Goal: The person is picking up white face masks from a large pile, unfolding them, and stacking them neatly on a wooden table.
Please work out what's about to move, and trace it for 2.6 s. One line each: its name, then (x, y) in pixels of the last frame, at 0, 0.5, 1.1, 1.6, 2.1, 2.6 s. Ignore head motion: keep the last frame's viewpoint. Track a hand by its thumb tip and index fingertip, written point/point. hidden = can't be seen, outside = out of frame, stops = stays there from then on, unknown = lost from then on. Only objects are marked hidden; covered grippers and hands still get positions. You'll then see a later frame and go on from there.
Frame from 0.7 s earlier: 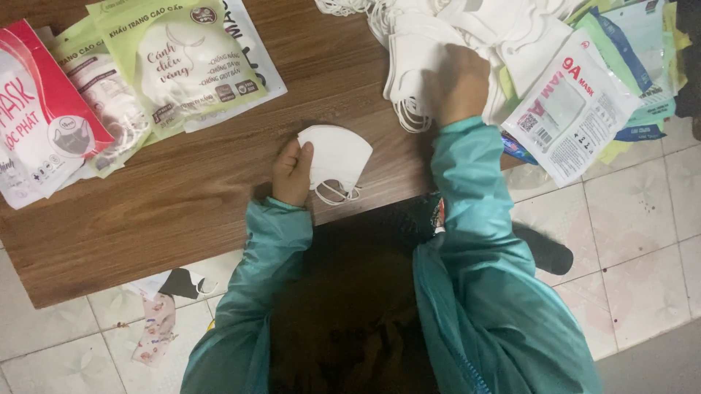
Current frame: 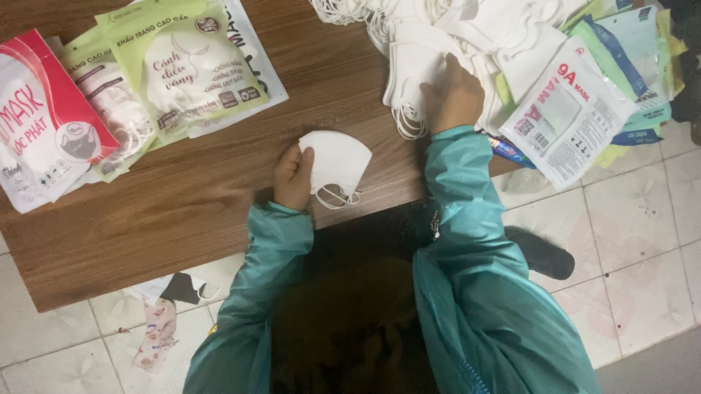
white folded face mask: (424, 66) (425, 66) (367, 133) (330, 157) (335, 162) (334, 161)
left hand: (309, 150)/(318, 148) (311, 150)/(318, 145) (308, 147)/(317, 142) (294, 148)/(309, 143) (304, 149)/(314, 145) (306, 148)/(313, 140)
right hand: (426, 85)/(450, 55) (430, 86)/(438, 71) (374, 130)/(384, 109) (337, 155)/(346, 136) (404, 87)/(412, 81) (423, 85)/(440, 73)

